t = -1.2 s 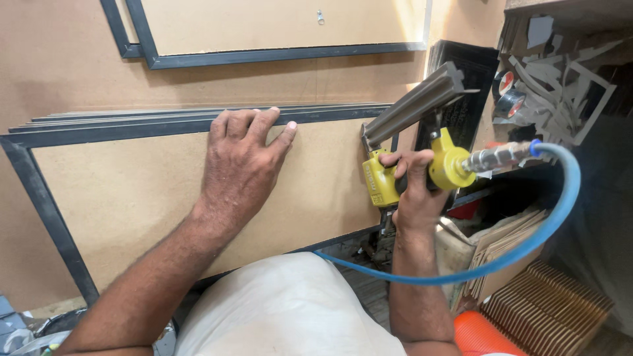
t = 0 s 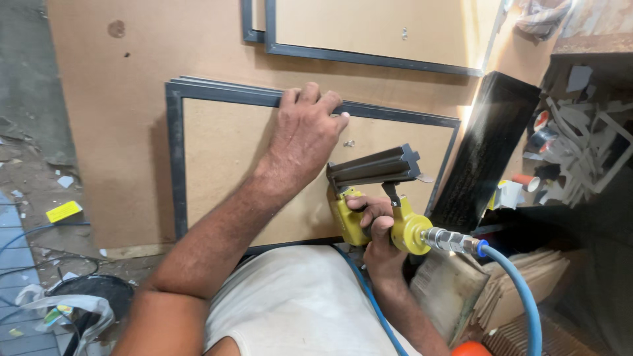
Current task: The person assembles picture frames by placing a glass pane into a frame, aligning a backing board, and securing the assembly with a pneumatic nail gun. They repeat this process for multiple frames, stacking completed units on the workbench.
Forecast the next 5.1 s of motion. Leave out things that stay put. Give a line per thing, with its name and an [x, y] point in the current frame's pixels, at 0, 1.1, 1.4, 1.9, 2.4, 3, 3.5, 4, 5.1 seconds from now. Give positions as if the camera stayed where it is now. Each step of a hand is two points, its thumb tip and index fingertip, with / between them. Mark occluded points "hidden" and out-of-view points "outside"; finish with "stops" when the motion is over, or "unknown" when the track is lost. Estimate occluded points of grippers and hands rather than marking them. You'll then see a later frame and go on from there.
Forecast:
yellow pneumatic nail gun with blue hose: [381, 203] [292, 155] [257, 184] [240, 157] [241, 232] [229, 234] [271, 249] [370, 341] [455, 302]
dark picture frame with tan backing board: [307, 168] [307, 168] [307, 168] [307, 168] [307, 168] [307, 168] [307, 168] [321, 177] [366, 335]
left hand: [334, 128]/[338, 122] [200, 127]/[197, 106] [205, 183]/[157, 129] [188, 177]/[140, 134] [189, 240]/[154, 213] [184, 246]/[154, 217] [180, 253]/[160, 225] [354, 189]/[360, 118] outside
right hand: [383, 224]/[363, 216] [295, 155]/[291, 172] [255, 213]/[265, 202] [243, 185]/[253, 159] [241, 260]/[258, 232] [230, 253]/[247, 228] [275, 276]/[273, 241] outside/[353, 340] [468, 314]/[441, 301]

